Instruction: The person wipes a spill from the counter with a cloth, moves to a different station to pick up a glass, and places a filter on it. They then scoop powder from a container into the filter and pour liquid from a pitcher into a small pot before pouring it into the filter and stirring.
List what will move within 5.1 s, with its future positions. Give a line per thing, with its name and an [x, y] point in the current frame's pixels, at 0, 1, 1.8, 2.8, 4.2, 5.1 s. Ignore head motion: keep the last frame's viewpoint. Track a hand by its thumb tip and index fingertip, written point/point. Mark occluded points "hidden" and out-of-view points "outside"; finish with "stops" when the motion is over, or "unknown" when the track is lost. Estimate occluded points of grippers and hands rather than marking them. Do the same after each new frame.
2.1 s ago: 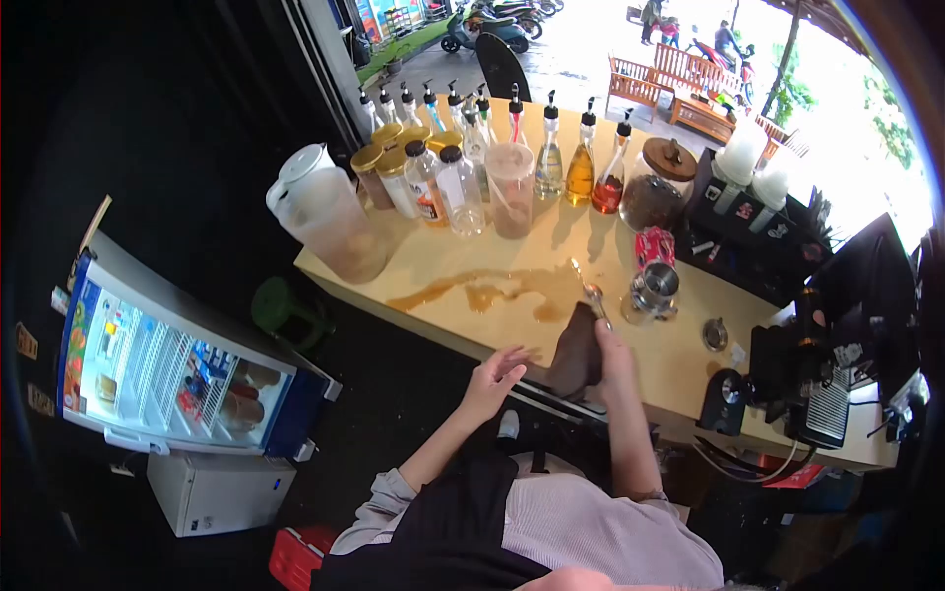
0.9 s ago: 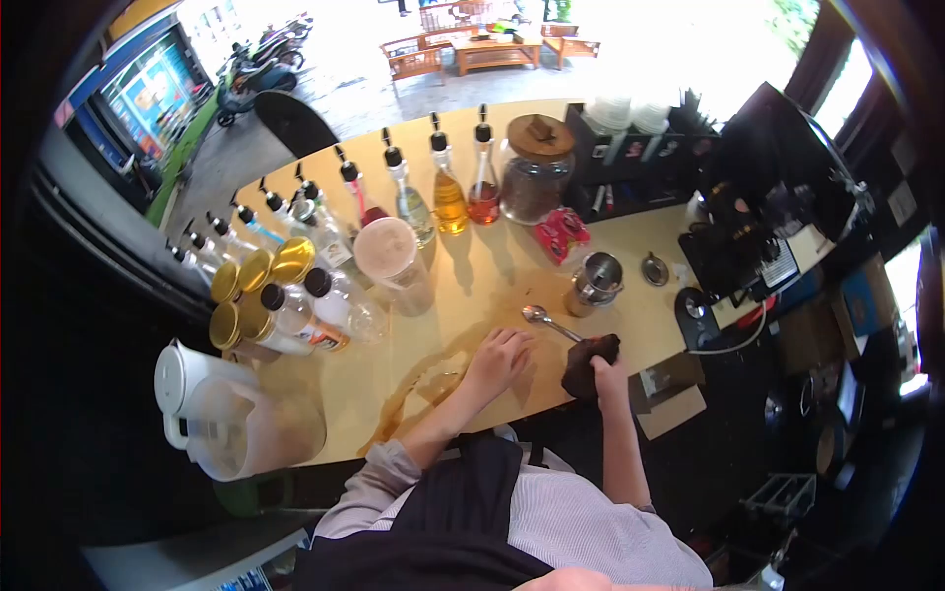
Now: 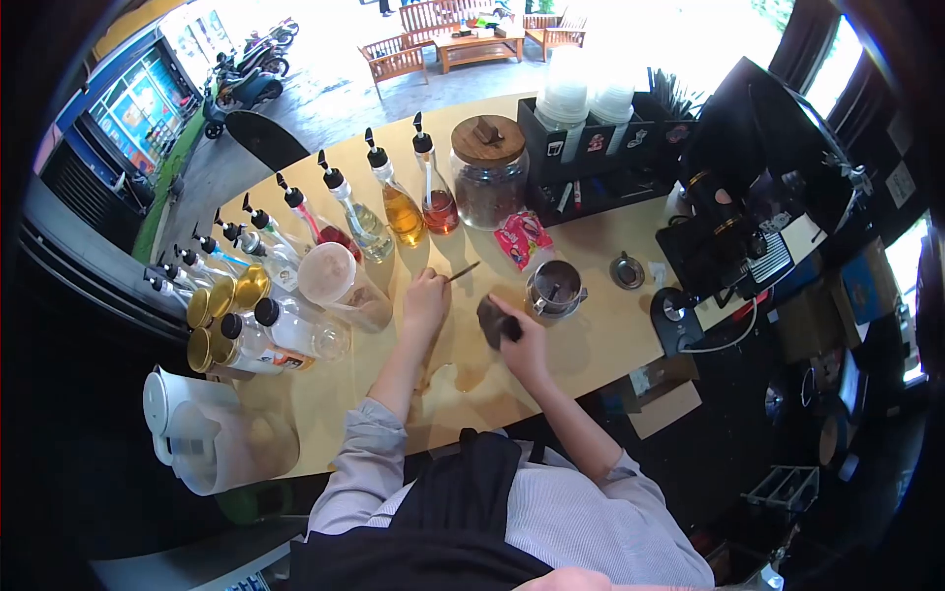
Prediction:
dark brown cloth: [498, 321] [467, 331] [490, 315] [483, 333] [485, 366] [456, 415]
metal spoon: [455, 276] [435, 282] stops
left hand: [445, 283]/[444, 280] [423, 348]/[413, 325] [425, 359]/[420, 337] [382, 380]/[383, 360] [378, 416]/[379, 395] [379, 408]/[380, 387]
right hand: [491, 327]/[488, 298] [464, 360]/[439, 329] [480, 335]/[466, 301] [476, 358]/[454, 329] [465, 373]/[465, 340] [456, 433]/[433, 403]

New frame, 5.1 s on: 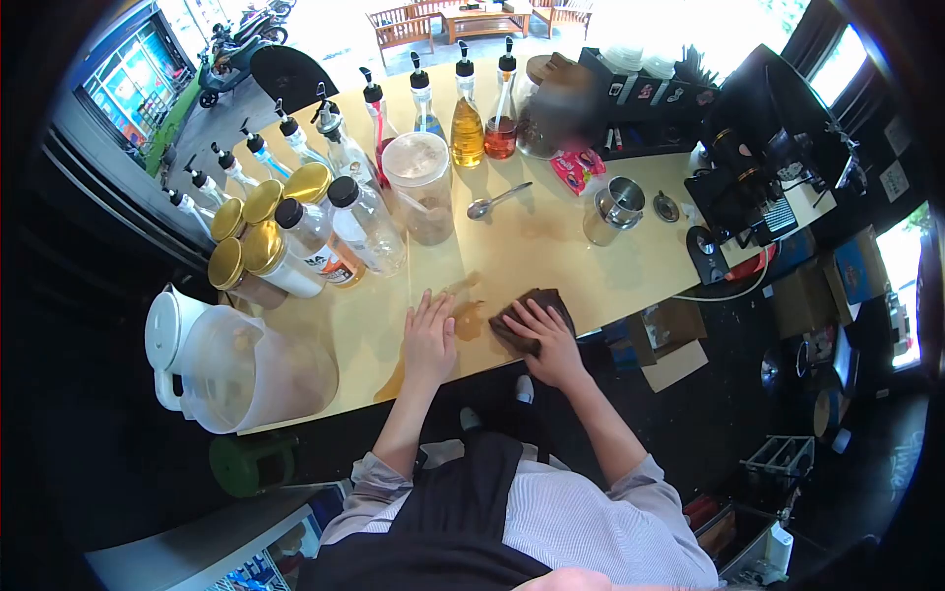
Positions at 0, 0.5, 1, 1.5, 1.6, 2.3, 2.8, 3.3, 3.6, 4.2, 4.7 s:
dark brown cloth: [532, 322] [511, 283] [500, 255] [525, 256] [496, 259] [462, 279] [518, 278] [538, 313] [501, 298] [554, 303] [571, 293]
left hand: [450, 315]/[449, 295] [450, 297]/[449, 276] [430, 298]/[429, 277] [412, 315]/[411, 294] [402, 324]/[402, 303] stops
right hand: [529, 343]/[508, 309] [503, 307]/[487, 275] [485, 277]/[473, 246] [514, 270]/[500, 242] [483, 277]/[468, 248] [455, 299]/[433, 272] [503, 292]/[492, 262] [532, 332]/[515, 302] [485, 315]/[475, 280] [564, 279]/[592, 255] [548, 298]/[558, 265]

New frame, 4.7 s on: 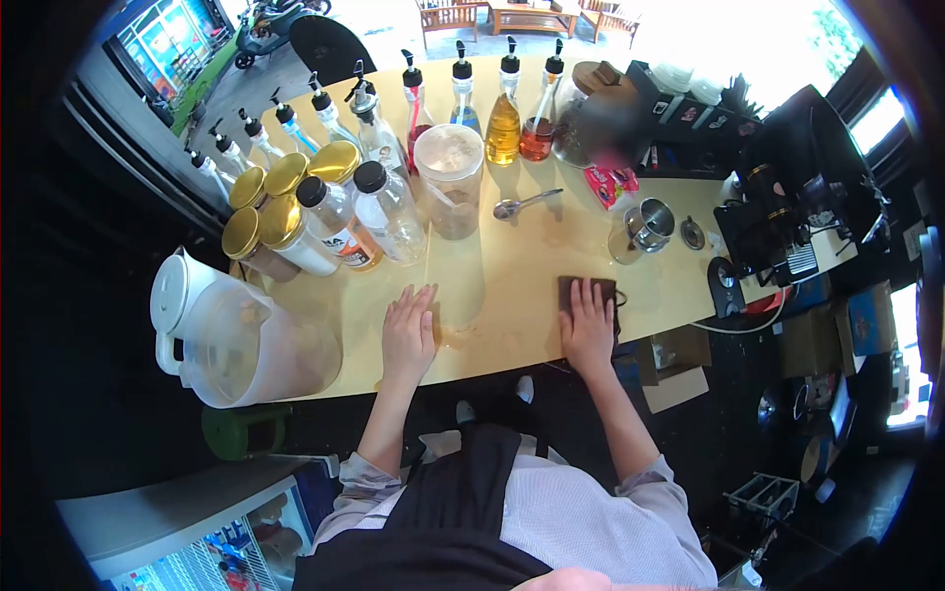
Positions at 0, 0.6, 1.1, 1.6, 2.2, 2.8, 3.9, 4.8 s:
dark brown cloth: [588, 309] [558, 326] [535, 339] [485, 350] [422, 349] [416, 346] [435, 347] [380, 364]
left hand: [428, 309]/[432, 284] [438, 322]/[444, 300] [424, 332]/[425, 306] [378, 351]/[377, 325] [361, 371]/[361, 345] [358, 374]/[356, 349] [352, 391]/[347, 367] [335, 407]/[336, 389]
right hand: [564, 311]/[579, 279] [538, 336]/[539, 303] [516, 353]/[514, 321] [463, 370]/[455, 339] [401, 373]/[391, 345] [399, 365]/[386, 338] [412, 355]/[405, 326] [363, 387]/[347, 361]

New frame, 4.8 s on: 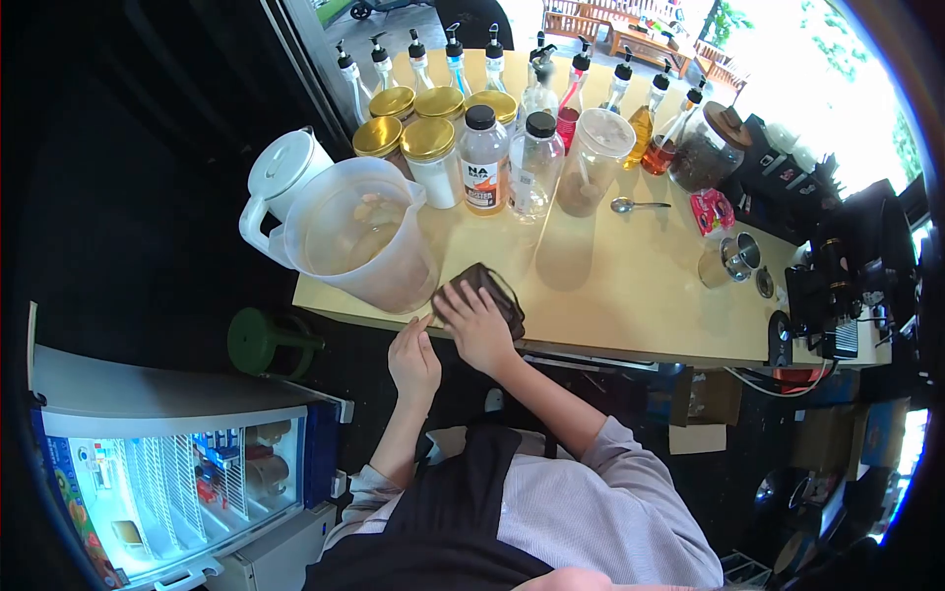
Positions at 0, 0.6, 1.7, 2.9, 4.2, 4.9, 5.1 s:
dark brown cloth: [478, 303] [615, 288] [662, 297] [746, 326] [703, 252] [695, 249] [645, 243]
glass with metal coffee filter on top: [729, 260] [729, 260] [729, 260] [754, 265] stops
left hand: [421, 330]/[426, 314] [453, 319]/[459, 301] [615, 280]/[619, 267] [743, 289]/[732, 253] [638, 263]/[628, 245] unknown
right hand: [453, 321]/[446, 290] [591, 289]/[591, 262] [631, 295]/[639, 269] [718, 339]/[723, 314] [674, 258]/[673, 233] [670, 253]/[670, 228] [615, 251]/[611, 226]

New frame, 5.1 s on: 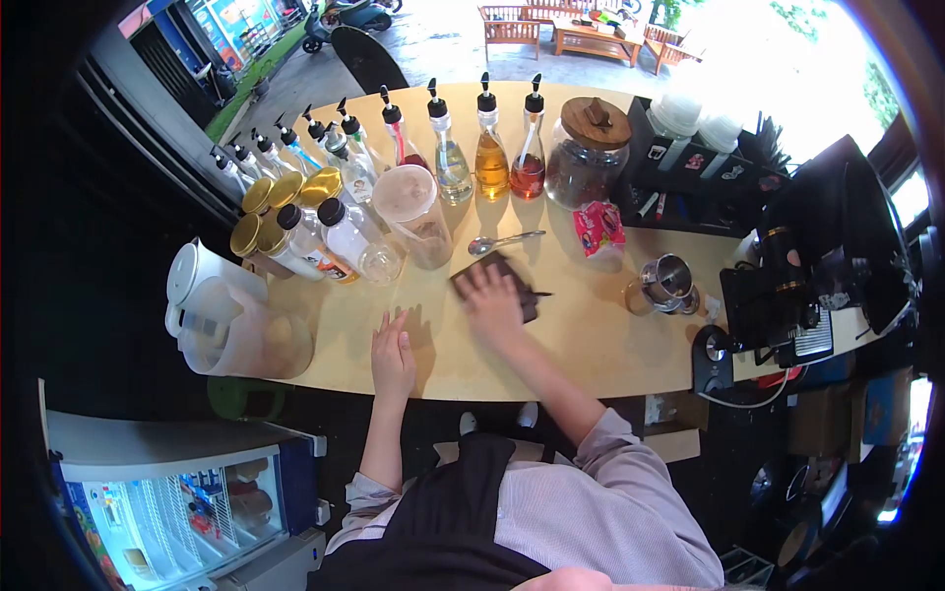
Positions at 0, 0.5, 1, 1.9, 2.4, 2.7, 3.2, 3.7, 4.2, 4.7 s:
dark brown cloth: [495, 288] [573, 359] [480, 336] [559, 345] [603, 364] [664, 350] [670, 348] stops
right hand: [467, 300]/[462, 274] [553, 375]/[548, 351] [448, 353]/[442, 326] [528, 345]/[538, 321] [587, 382]/[591, 356] [653, 357]/[665, 334] [651, 356]/[676, 333] [558, 395]/[570, 370] [591, 470]/[624, 456] outside

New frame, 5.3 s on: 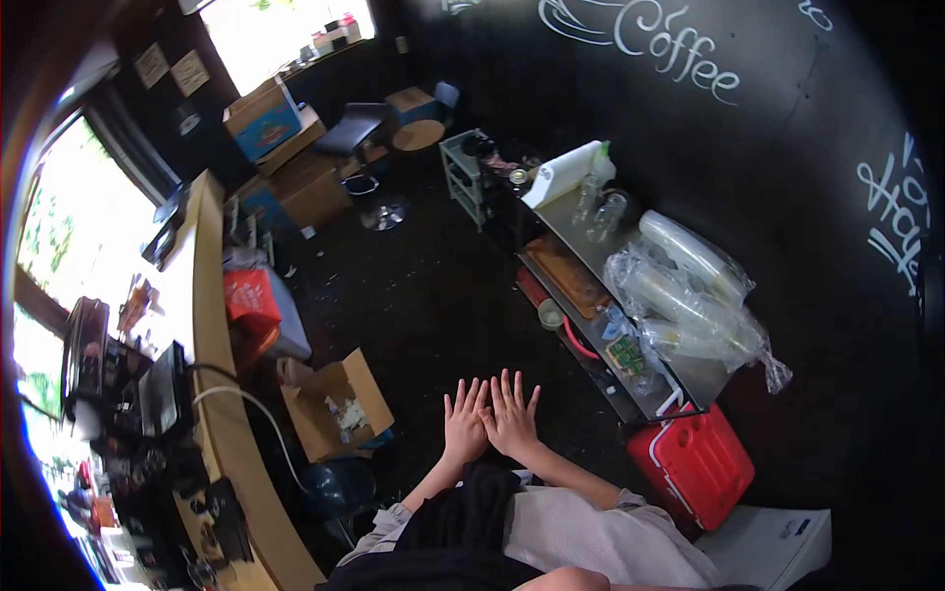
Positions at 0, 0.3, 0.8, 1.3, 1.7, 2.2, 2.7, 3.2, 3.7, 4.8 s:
clear glass mug with handle: [608, 216] [608, 216] [608, 216] [608, 216] [608, 216] [607, 217] [613, 215] [578, 218] [587, 254] [451, 571]
left hand: [491, 408]/[486, 379] [502, 331]/[504, 303] [541, 250]/[548, 228] [592, 214]/[598, 199] [599, 208]/[595, 202] [591, 220]/[587, 224] [596, 184]/[601, 200] [609, 177]/[601, 194] [621, 224]/[605, 229] [487, 588]/[477, 564]
right hand: [481, 408]/[495, 375] [492, 327]/[512, 302] [535, 241]/[560, 229] [588, 206]/[606, 196] [609, 207]/[611, 183] [608, 217]/[614, 199] [632, 189]/[628, 201] [601, 204]/[582, 200] [596, 236]/[614, 245] [447, 555]/outside

